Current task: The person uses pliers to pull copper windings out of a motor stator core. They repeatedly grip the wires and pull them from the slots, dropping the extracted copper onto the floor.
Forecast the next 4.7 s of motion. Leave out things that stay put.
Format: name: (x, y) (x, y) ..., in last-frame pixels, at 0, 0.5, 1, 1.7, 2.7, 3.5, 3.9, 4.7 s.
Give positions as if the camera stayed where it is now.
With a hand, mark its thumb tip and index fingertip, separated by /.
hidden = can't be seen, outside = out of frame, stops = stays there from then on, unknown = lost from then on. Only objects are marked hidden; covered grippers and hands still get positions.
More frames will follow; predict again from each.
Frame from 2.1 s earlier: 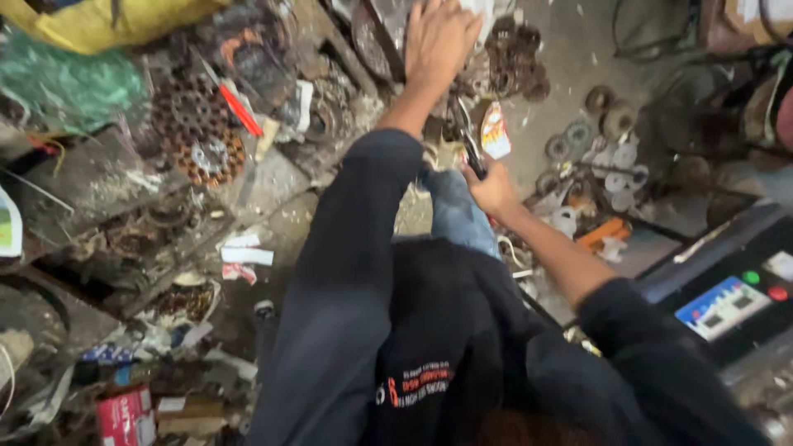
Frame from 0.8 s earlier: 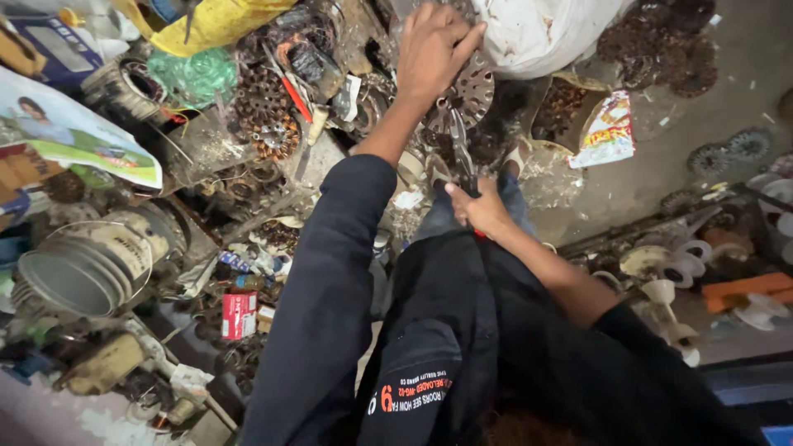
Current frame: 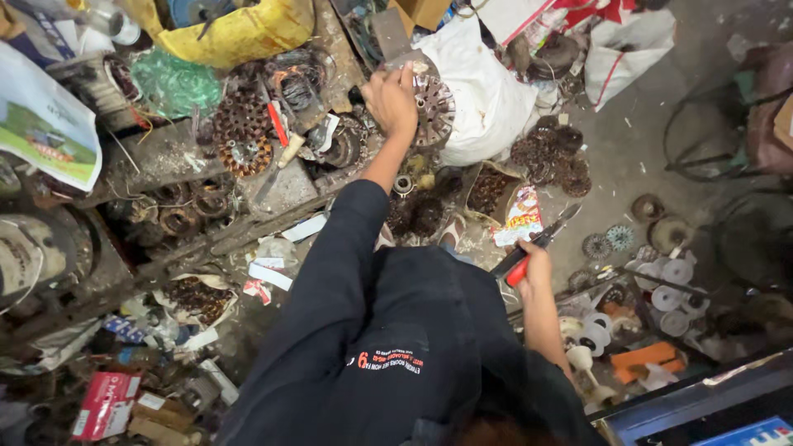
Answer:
pliers with red and black handles: (538, 243) (458, 205) (438, 186) (439, 191) (440, 193) (437, 186) (438, 185) (438, 147)
round slotted metal stator core: (421, 109) (420, 110) (423, 103) (425, 105) (433, 104) (432, 99) (427, 105) (431, 57)
left hand: (413, 63)/(406, 69) (443, 67)/(433, 69) (444, 66)/(433, 69) (447, 69)/(436, 72) (448, 66)/(437, 67) (446, 62)/(435, 62) (449, 64)/(440, 64) (380, 93)/(371, 91)
right hand: (519, 238)/(523, 234) (449, 216)/(446, 215) (428, 191)/(420, 187) (428, 205)/(427, 198) (429, 207)/(424, 209) (418, 204)/(417, 196) (427, 196)/(426, 199) (424, 153)/(419, 160)

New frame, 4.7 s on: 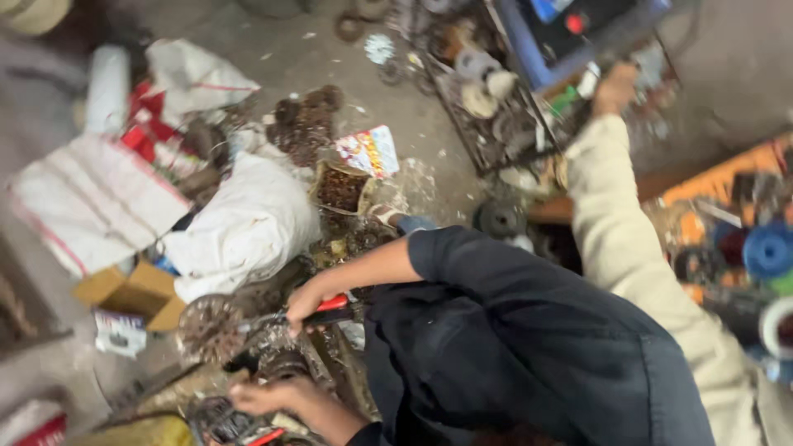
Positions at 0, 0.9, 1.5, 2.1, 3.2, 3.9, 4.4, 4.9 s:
pliers with red and black handles: (292, 317) (283, 323) (296, 319) (341, 304) (342, 276) (342, 272) (362, 275) (350, 269)
round slotted metal stator core: (211, 328) (217, 333) (235, 333) (269, 313) (277, 255) (278, 269) (288, 273) (281, 271)
left hand: (228, 386)/(234, 379) (186, 318)/(188, 323) (202, 327)/(206, 330) (234, 298)/(234, 302) (240, 255)/(241, 255) (239, 270)/(242, 273) stops
right hand: (293, 335)/(302, 335) (296, 340)/(299, 340) (314, 336)/(321, 334) (347, 321)/(355, 321) (352, 291)/(351, 289) (355, 288)/(356, 285) (367, 290)/(372, 288) (362, 287)/(363, 283)

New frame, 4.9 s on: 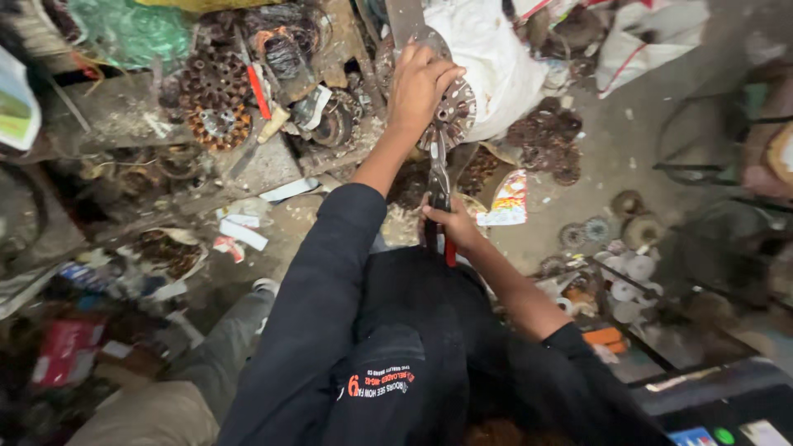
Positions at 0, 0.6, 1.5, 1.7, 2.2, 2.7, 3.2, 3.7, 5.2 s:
pliers with red and black handles: (440, 195) (437, 200) (425, 213) (443, 251) hidden hidden hidden hidden (393, 172)
round slotted metal stator core: (440, 109) (443, 117) (412, 127) (411, 175) hidden hidden hidden hidden hidden
left hand: (461, 74)/(453, 69) (467, 76)/(462, 72) (430, 100)/(426, 95) (418, 148)/(418, 148) (445, 272)/(436, 273) (414, 327)/(415, 325) (402, 326)/(404, 322) (405, 327)/(410, 325) (333, 304)/(332, 297)
right hand: (422, 210)/(421, 205) (426, 209)/(421, 202) (414, 221)/(414, 222) (434, 248)/(433, 251) (540, 167)/(541, 174) (559, 147)/(558, 154) (520, 167)/(521, 175) (495, 176)/(495, 185) (380, 160)/(379, 163)

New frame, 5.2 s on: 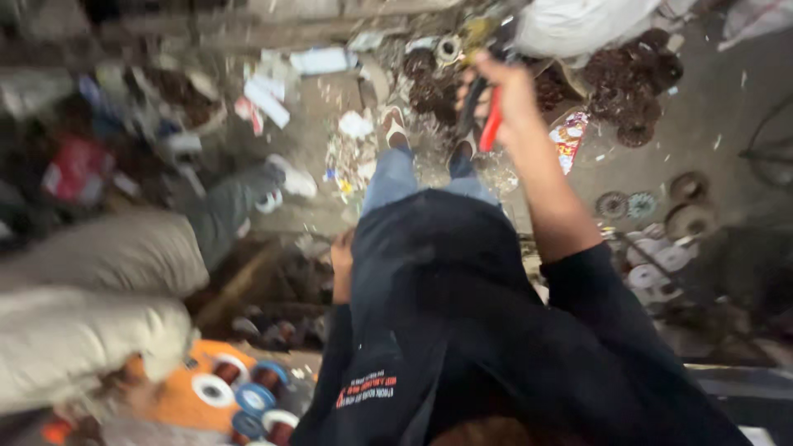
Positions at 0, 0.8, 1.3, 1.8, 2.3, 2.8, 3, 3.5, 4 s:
pliers with red and black handles: (491, 77) (510, 52) (514, 36) (498, 41) (466, 48) (483, 32) (481, 40) (494, 63) (514, 53)
right hand: (482, 54)/(477, 61) (494, 56)/(488, 61) (491, 45)/(480, 47) (476, 48)/(475, 46) (449, 41)/(444, 54) (462, 23)/(458, 41) (472, 26)/(465, 37) (483, 76)/(474, 64) (497, 67)/(491, 55)

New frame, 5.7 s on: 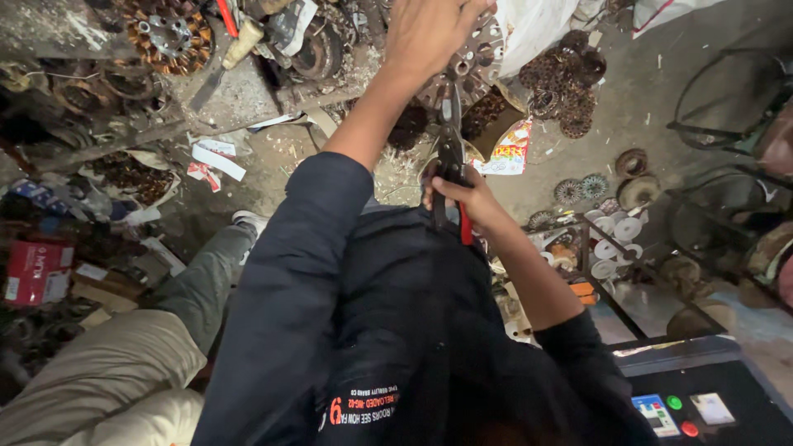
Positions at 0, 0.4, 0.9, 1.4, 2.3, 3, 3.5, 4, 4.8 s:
pliers with red and black handles: (451, 159) (450, 155) (445, 161) (443, 156) (431, 148) (423, 154) (437, 164) (462, 166) (433, 164)
round slotted metal stator core: (458, 52) (458, 44) (459, 49) (449, 48) (431, 46) stops
right hand: (435, 182)/(430, 174) (432, 181)/(431, 174) (428, 189)/(423, 179) (430, 179)/(433, 179) (413, 149)/(415, 164) (405, 173)/(417, 163) (419, 191)/(415, 177) (431, 180)/(434, 177) (419, 175)/(415, 170)

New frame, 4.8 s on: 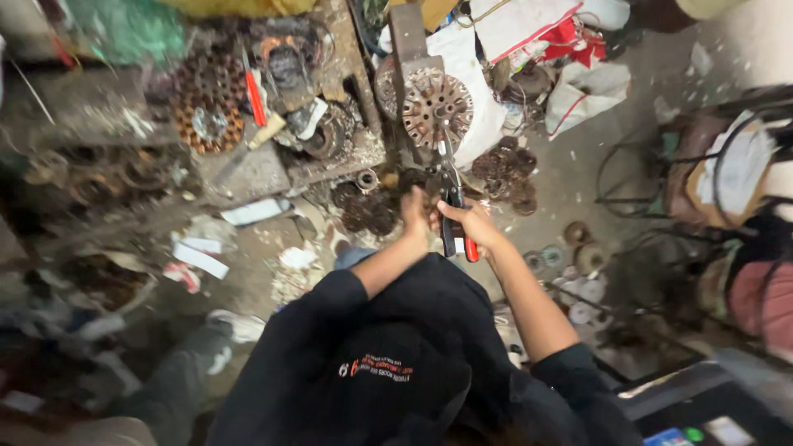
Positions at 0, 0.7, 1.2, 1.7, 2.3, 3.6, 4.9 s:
round slotted metal stator core: (437, 110) (440, 110) (448, 121) (445, 131) (447, 118) (447, 126) (449, 128)
left hand: (427, 189)/(431, 189) (477, 75)/(463, 71) (481, 77)/(463, 81) (477, 85)/(459, 83) (477, 82)/(460, 76) (477, 95)/(459, 89) (477, 91)/(460, 86)
right hand: (443, 206)/(437, 207) (443, 197)/(441, 200) (440, 207)/(442, 210) (441, 215)/(446, 220) stops

